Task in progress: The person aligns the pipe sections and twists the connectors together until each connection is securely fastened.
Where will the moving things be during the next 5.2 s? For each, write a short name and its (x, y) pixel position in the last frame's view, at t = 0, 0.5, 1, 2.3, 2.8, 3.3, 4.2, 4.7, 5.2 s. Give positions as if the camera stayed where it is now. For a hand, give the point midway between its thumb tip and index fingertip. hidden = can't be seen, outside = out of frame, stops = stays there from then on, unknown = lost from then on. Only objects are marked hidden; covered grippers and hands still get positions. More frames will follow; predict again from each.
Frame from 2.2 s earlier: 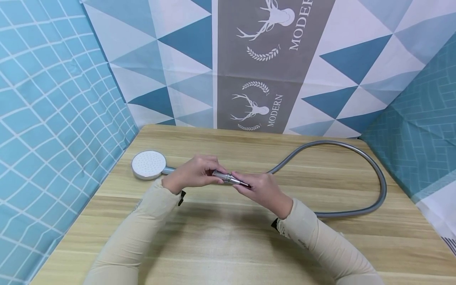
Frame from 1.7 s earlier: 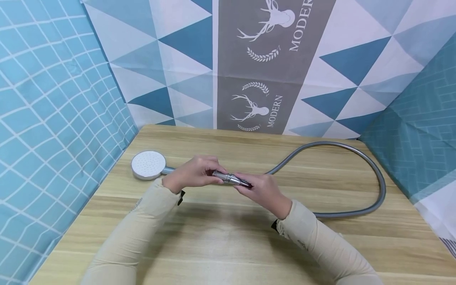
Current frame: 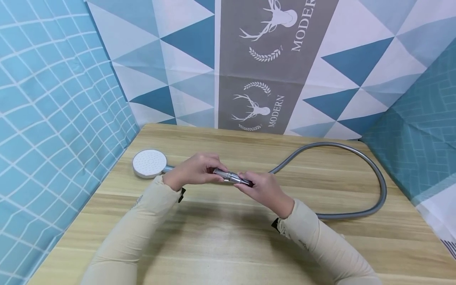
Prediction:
chrome angle valve: (220, 173) (220, 172) (223, 170) (222, 171) (221, 171) (221, 169) (218, 168) (216, 182) (216, 190)
left hand: (221, 179) (221, 178) (223, 177) (222, 177) (221, 175) (222, 174) (219, 174) (215, 184) (211, 192)
right hand: (231, 182) (232, 180) (234, 177) (232, 177) (230, 176) (229, 174) (231, 179) (229, 192) (226, 200)

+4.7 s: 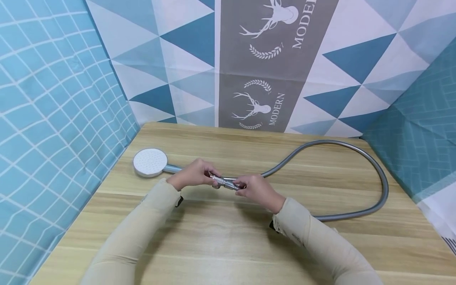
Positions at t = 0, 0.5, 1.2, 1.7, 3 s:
chrome angle valve: (217, 180) (216, 188) (215, 195) (215, 194) (215, 187)
left hand: (216, 183) (212, 191) (212, 197) (211, 197) (209, 188)
right hand: (230, 191) (227, 198) (226, 204) (227, 206) (226, 200)

